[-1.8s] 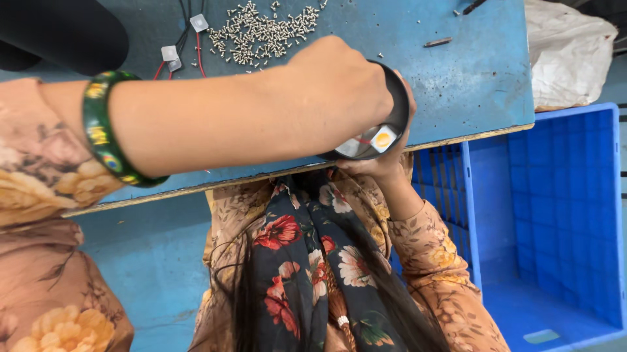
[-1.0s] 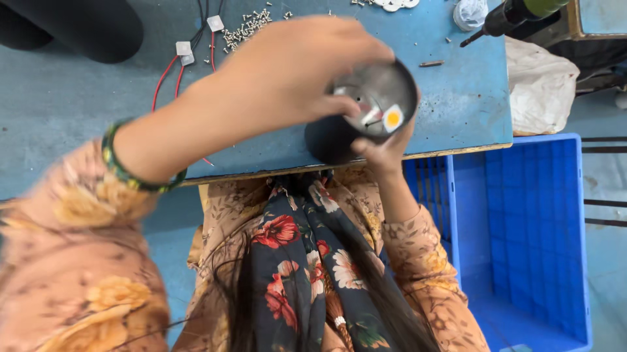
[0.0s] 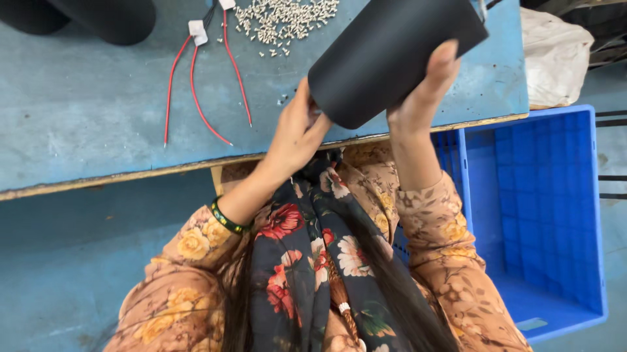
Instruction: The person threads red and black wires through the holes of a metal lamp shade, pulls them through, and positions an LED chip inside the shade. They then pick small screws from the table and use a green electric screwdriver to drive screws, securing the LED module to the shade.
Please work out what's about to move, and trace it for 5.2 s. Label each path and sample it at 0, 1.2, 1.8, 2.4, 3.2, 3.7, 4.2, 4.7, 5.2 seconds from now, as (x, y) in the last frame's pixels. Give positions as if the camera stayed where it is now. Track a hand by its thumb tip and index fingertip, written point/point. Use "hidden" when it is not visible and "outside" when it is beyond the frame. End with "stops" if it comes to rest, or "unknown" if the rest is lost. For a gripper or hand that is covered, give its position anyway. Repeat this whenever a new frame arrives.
black metal lamp shade: (392, 54) (378, 157) (382, 171) (395, 179) (372, 183) (367, 144) (369, 112) stops
LED chip with red and black wires: (482, 8) (364, 167) (362, 173) (366, 171) (345, 176) (343, 145) (351, 111) stops
left hand: (330, 110)/(328, 78) (310, 151)/(321, 151) (301, 162)/(315, 158) (297, 167)/(314, 170) (325, 184)/(321, 165) (318, 192)/(327, 189) (304, 157)/(315, 122) (311, 153)/(325, 120) (315, 161)/(334, 125)
right hand: (450, 59)/(434, 15) (373, 162)/(384, 122) (420, 146)/(413, 115) (433, 139)/(410, 121) (427, 136)/(386, 122) (364, 166)/(390, 108) (375, 167)/(410, 121) (345, 344)/outside (388, 314)/(350, 342)

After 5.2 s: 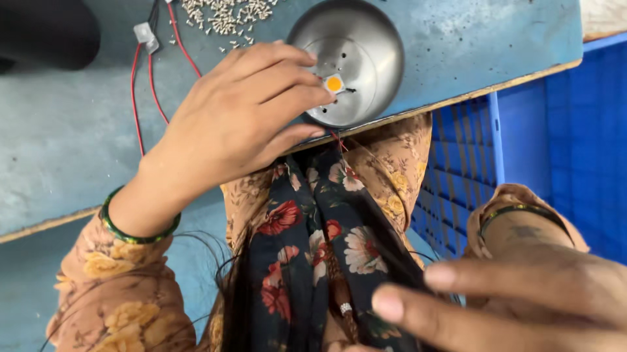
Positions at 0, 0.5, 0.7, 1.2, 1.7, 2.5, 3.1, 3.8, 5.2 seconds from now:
black metal lamp shade: (346, 65) (346, 65) (346, 65) (368, 112) (366, 137) (360, 114) (376, 109) (363, 111) (388, 108)
left hand: (311, 137)/(324, 94) (314, 152)/(324, 110) (321, 157)/(333, 113) (324, 177)/(312, 135) (320, 171)/(309, 150) (319, 178)/(336, 116) (315, 183)/(318, 128) (344, 120)/(344, 115) (369, 105)/(371, 103)
right hand: (392, 313)/(343, 351) (484, 84)/(469, 55) (451, 93)/(457, 33) (355, 161)/(360, 113) (362, 173)/(377, 119) (355, 160)/(369, 103) (354, 160)/(362, 108) (347, 159)/(367, 106) (354, 158)/(359, 112)

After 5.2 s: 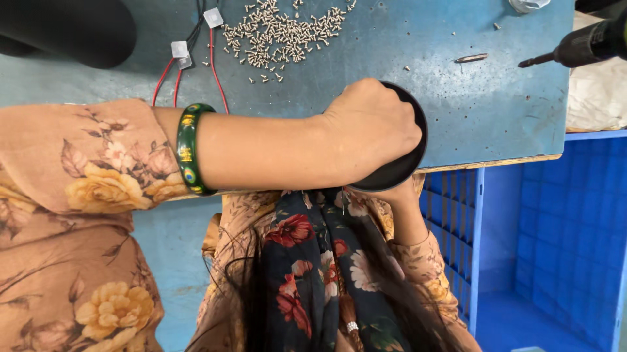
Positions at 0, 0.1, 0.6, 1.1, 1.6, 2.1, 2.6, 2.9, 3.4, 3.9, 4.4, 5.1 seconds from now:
black metal lamp shade: (387, 147) (388, 146) (382, 136) (371, 138) (378, 120) (349, 110) (344, 118) (363, 136) (371, 141) (356, 139) (357, 141) (357, 145)
white plastic ring: hidden hidden hidden hidden hidden outside hidden hidden hidden (344, 139) (346, 143) (350, 139)
left hand: (373, 143)/(375, 142) (373, 143)/(375, 141) (355, 138)/(360, 124) (341, 210)/(325, 151) (348, 188)/(349, 143) outside (365, 25)/(388, 15) (355, 133)/(366, 118) (348, 137)/(354, 130) (313, 202)/(344, 155) (310, 199)/(325, 153) (315, 173)/(315, 164)
right hand: (346, 185)/(358, 144) (346, 185)/(359, 143) (342, 175)/(368, 129) (344, 183)/(366, 136) (345, 168)/(365, 121) (331, 158)/(367, 101) (328, 164)/(365, 109) (335, 173)/(366, 117) (338, 175)/(372, 122) (340, 181)/(371, 127) (341, 181)/(375, 128) (341, 185)/(381, 131)

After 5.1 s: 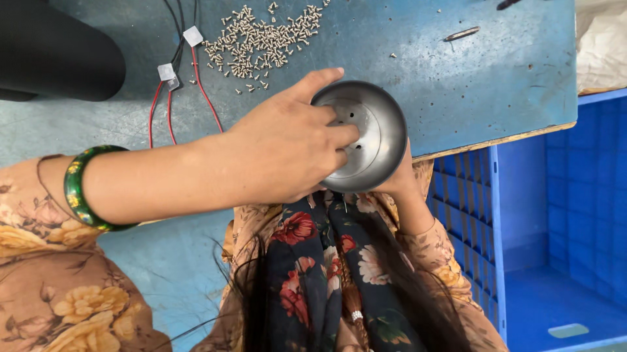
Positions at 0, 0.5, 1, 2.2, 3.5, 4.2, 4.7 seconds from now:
black metal lamp shade: (359, 136) (363, 122) (365, 135) (368, 130) (360, 136) (364, 134) (363, 146)
white plastic ring: (350, 131) (352, 127) hidden (351, 132) (347, 141) (348, 138) (350, 149)
left hand: (314, 172)/(313, 163) (318, 176)/(331, 145) (315, 188)/(325, 160) (308, 174)/(340, 145) (309, 171)/(307, 165) (307, 189)/(321, 156) (312, 190)/(317, 166)
right hand: (348, 179)/(381, 118) (344, 168)/(370, 110) (356, 181)/(379, 129) (358, 178)/(377, 127) (348, 181)/(371, 124) (353, 182)/(376, 124) (356, 182)/(375, 137)

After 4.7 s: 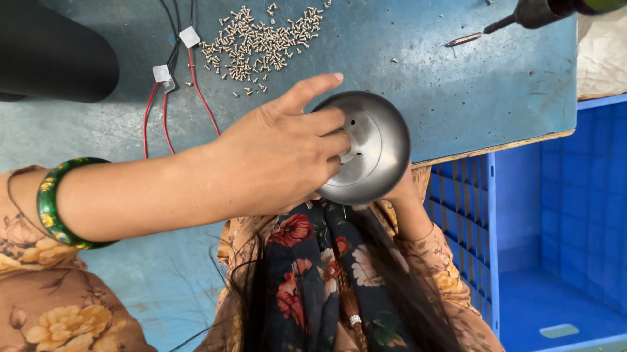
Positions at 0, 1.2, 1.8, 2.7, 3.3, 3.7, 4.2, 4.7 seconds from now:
black metal lamp shade: (361, 148) (371, 171) (365, 135) (402, 121) stops
LED chip with red and black wires: hidden (350, 163) (391, 127) stops
white plastic ring: (347, 151) (352, 163) (391, 127) stops
green electric screwdriver: (558, 9) (558, 9) (558, 9) outside outside outside outside outside
left hand: (308, 192)/(313, 167) (315, 206)/(318, 177) (316, 43)/(332, 7) outside (374, 2)/outside (385, 9)/outside (384, 4)/outside outside
right hand: (353, 182)/(373, 137) (394, 166)/(395, 151) (363, 184)/(382, 130) outside outside outside outside outside

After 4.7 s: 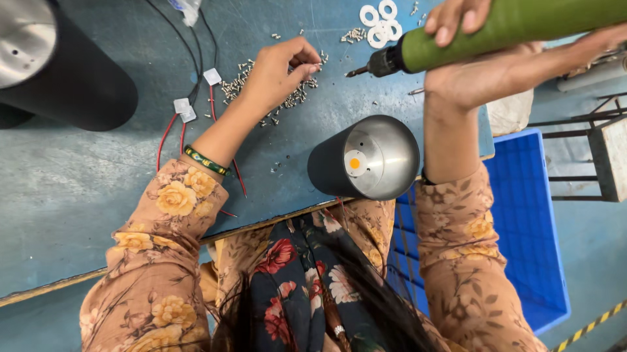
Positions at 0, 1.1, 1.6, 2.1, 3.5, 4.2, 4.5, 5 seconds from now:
green electric screwdriver: (495, 27) (515, 37) (512, 57) (536, 92) (506, 127) (499, 124) (498, 121) (580, 169)
small silver screw: hidden (344, 81) (376, 80) (388, 103) hidden hidden hidden hidden
left hand: (314, 68)/(312, 63) (345, 88)/(343, 79) (329, 72)/(334, 40) (302, 195)/(322, 184) (312, 184)/(305, 182) (322, 184)/(313, 184) (326, 187)/(318, 186) (320, 196)/(331, 169)
right hand: (612, 58)/(491, 9) (600, 71)/outside (625, 90)/(513, 42) outside/(584, 78) outside/(503, 96) (622, 163)/(484, 105) (625, 157)/(473, 106) outside/(593, 152)

